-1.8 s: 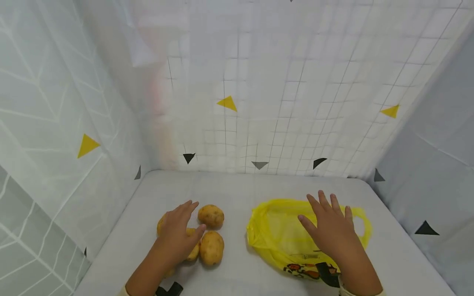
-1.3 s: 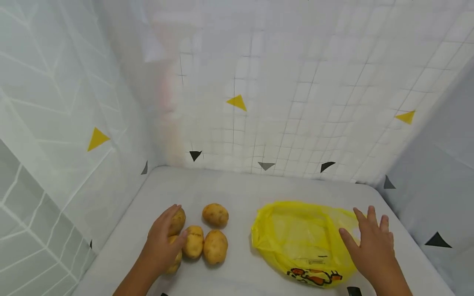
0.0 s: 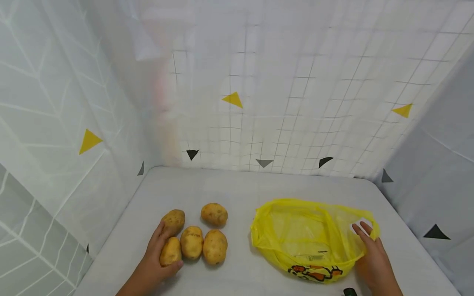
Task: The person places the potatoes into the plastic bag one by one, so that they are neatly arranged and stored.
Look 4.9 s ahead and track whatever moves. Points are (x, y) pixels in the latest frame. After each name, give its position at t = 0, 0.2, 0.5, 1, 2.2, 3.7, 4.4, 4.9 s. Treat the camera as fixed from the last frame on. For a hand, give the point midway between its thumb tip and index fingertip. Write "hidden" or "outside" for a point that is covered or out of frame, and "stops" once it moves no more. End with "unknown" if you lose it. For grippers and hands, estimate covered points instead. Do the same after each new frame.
yellow potato: (171, 252) (171, 253) (171, 252) (167, 249) (173, 239) (211, 224) (226, 217) (241, 213)
left hand: (184, 242) (187, 247) (186, 246) (182, 241) (186, 230) (223, 218) (239, 213) (253, 211)

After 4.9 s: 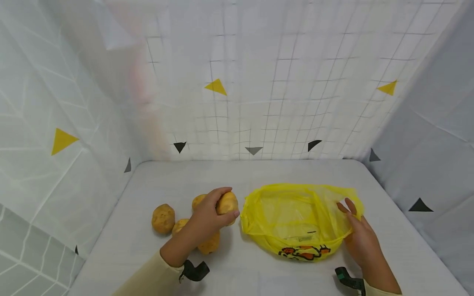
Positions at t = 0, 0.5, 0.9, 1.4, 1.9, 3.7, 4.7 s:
yellow potato: (227, 204) (238, 201) (247, 197) (255, 195) (263, 193) (265, 201) (263, 203)
left hand: (241, 200) (250, 197) (260, 193) (269, 190) (274, 190) (276, 199) (271, 202)

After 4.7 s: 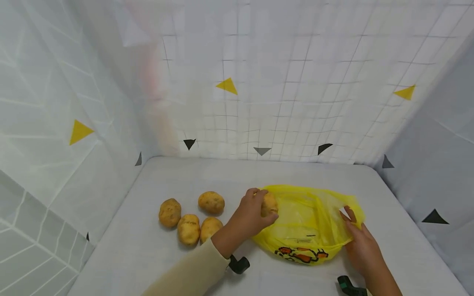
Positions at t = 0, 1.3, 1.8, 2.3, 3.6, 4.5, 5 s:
yellow potato: (189, 229) (189, 229) (189, 229) (189, 229) (191, 228) (188, 224) (197, 217)
left hand: (277, 203) (243, 211) (224, 209) (206, 214) (202, 228) (199, 222) (208, 216)

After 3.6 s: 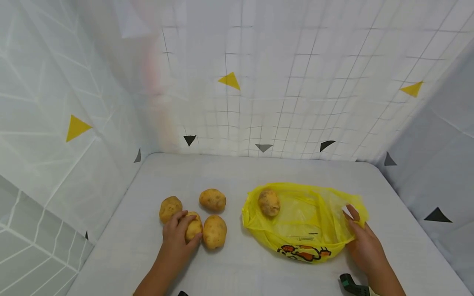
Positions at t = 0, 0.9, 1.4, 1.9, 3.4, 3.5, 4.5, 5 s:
yellow potato: (193, 227) (190, 223) (199, 216) (244, 203) (294, 189) (294, 189) (299, 196) (298, 198)
left hand: (204, 226) (200, 220) (209, 214) (254, 202) (303, 189) (304, 190) (306, 197) (303, 198)

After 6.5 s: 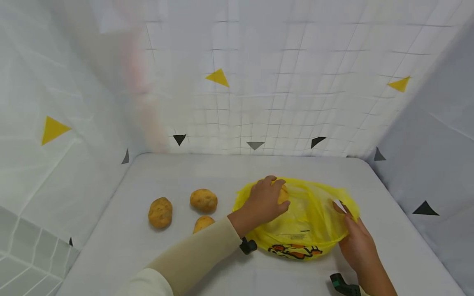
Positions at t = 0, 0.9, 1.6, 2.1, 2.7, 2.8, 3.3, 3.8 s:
left hand: (292, 192) (282, 197) (272, 199) (263, 206) (246, 208) (244, 209) (230, 214) (218, 220)

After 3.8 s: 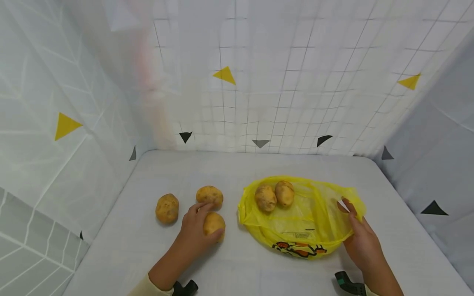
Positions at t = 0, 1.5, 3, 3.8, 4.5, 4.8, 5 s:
yellow potato: (214, 227) (213, 229) (234, 210) (263, 201) (284, 192) (296, 190) (301, 191)
left hand: (223, 217) (222, 227) (244, 210) (270, 201) (291, 191) (302, 190) (307, 190)

